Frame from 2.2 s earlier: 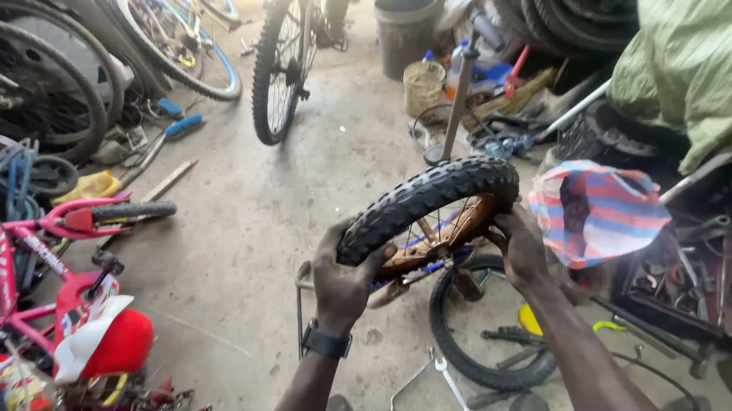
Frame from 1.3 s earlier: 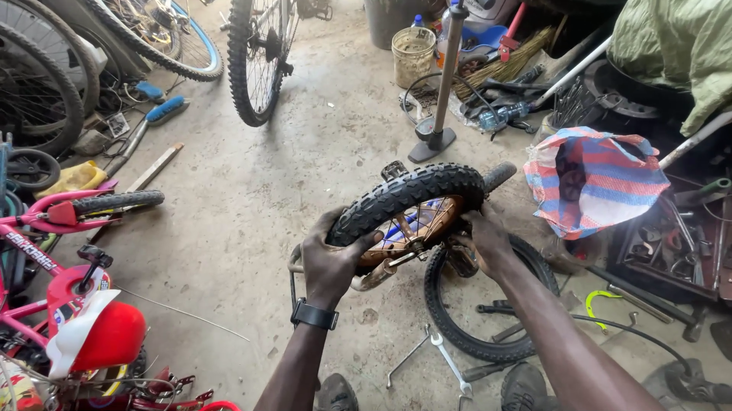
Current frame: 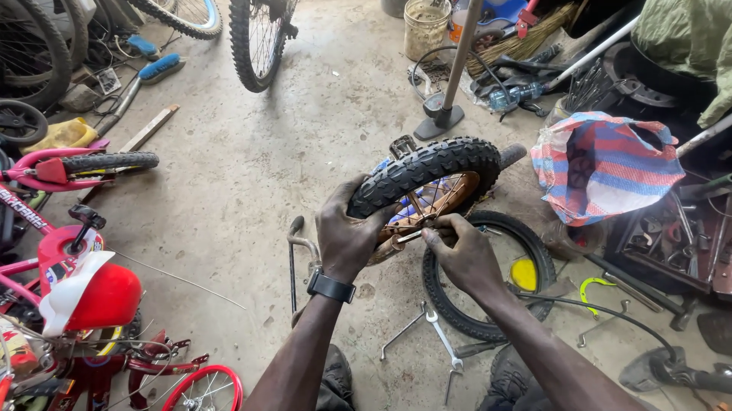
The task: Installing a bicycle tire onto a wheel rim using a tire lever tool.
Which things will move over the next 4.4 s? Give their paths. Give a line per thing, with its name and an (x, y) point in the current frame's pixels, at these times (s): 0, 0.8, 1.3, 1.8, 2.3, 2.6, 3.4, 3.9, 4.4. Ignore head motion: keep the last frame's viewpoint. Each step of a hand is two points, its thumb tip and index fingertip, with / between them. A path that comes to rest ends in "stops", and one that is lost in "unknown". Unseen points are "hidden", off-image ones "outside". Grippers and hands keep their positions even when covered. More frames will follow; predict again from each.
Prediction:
small bicycle wheel with knobby black tire: (421, 190) (425, 199) (422, 195) (418, 201) (420, 203) (419, 197) (413, 205) stops
left hand: (400, 209)/(370, 178) (396, 216)/(376, 183) (388, 221)/(364, 188) (365, 249)/(349, 227) (361, 254)/(351, 232) (313, 217)/(319, 202) (399, 177)/(399, 177) (394, 177)/(402, 175) (395, 175)/(407, 174)
right hand: (424, 236)/(432, 229) (431, 242)/(436, 246) (431, 239)/(435, 245) (422, 246)/(431, 252) (434, 238)/(425, 249) (433, 232)/(424, 242) (437, 240)/(429, 250) (431, 247)/(428, 246) (437, 241)/(424, 253)

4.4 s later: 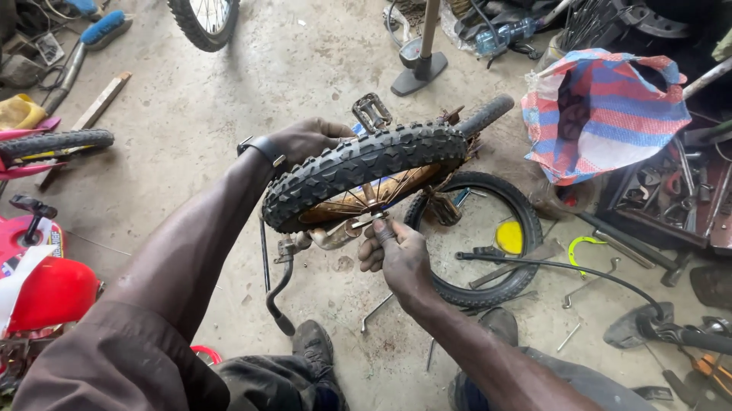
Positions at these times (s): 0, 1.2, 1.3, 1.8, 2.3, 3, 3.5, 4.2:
small bicycle wheel with knobby black tire: (364, 178) (357, 185) (362, 181) (384, 224) (377, 301) (398, 334) outside (402, 322)
small rusty blue bicycle frame: (343, 232) (339, 244) (343, 238) (326, 273) (349, 359) (385, 402) outside (387, 359)
left hand: (341, 143)/(357, 141) (335, 157)/(337, 157) (338, 173)/(337, 177) (334, 190)/(348, 223) (324, 272)/(351, 299) (345, 317)/(336, 285) outside/(364, 370) (335, 338)/(330, 316)
right hand: (381, 221)/(368, 235) (394, 217)/(372, 240) (395, 206)/(376, 233) (432, 220)/(416, 247) (433, 267)/(423, 295) (448, 338)/(453, 297) outside (478, 390)/(470, 361)

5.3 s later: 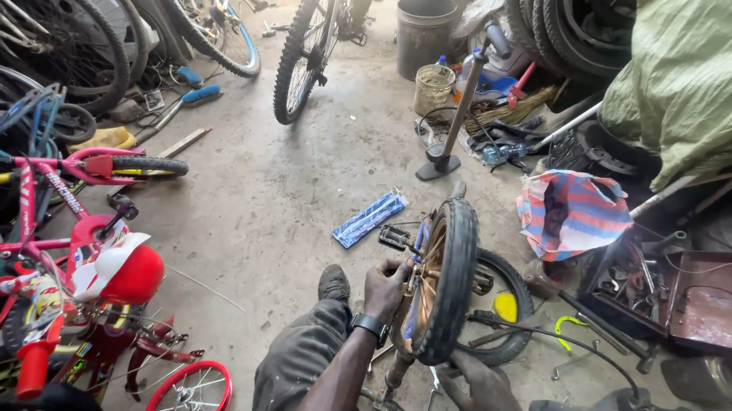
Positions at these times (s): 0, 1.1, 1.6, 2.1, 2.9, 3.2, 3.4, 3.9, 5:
right hand: (445, 380)/(443, 355) (451, 364)/(455, 341) (488, 326)/(485, 323) (488, 315)/(488, 309) (473, 300)/(475, 280) stops

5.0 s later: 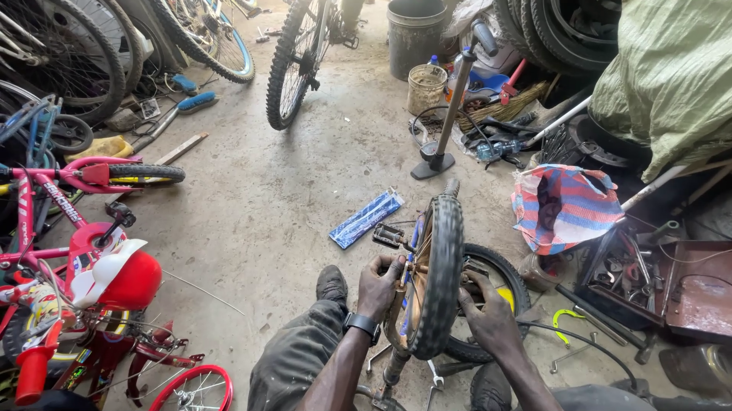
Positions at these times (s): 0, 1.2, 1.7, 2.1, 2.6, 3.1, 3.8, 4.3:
right hand: (460, 291)/(466, 273) (469, 283)/(464, 266) (467, 276)/(462, 276) (468, 281)/(465, 280) (469, 281)/(466, 276) (469, 279)/(461, 279) (469, 278)/(458, 280) (469, 272)/(463, 301)

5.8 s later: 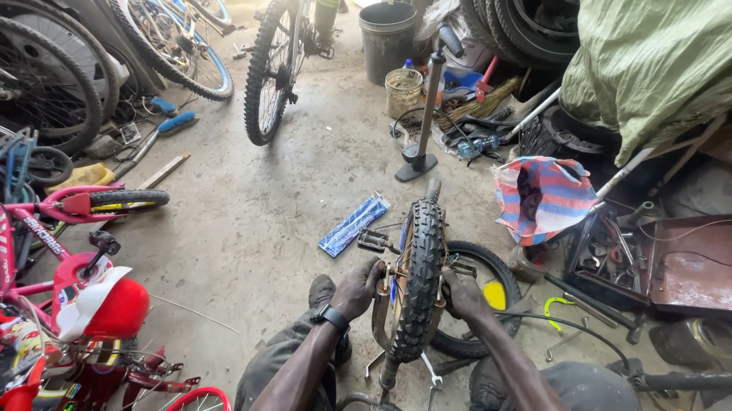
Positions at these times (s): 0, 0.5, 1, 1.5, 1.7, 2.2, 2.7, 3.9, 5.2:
right hand: (446, 266)/(450, 296) (444, 272)/(442, 299) (408, 328)/(423, 320) outside outside (410, 404)/(409, 385) (411, 376)/(400, 360) (415, 370)/(395, 360) (415, 372)/(395, 365)

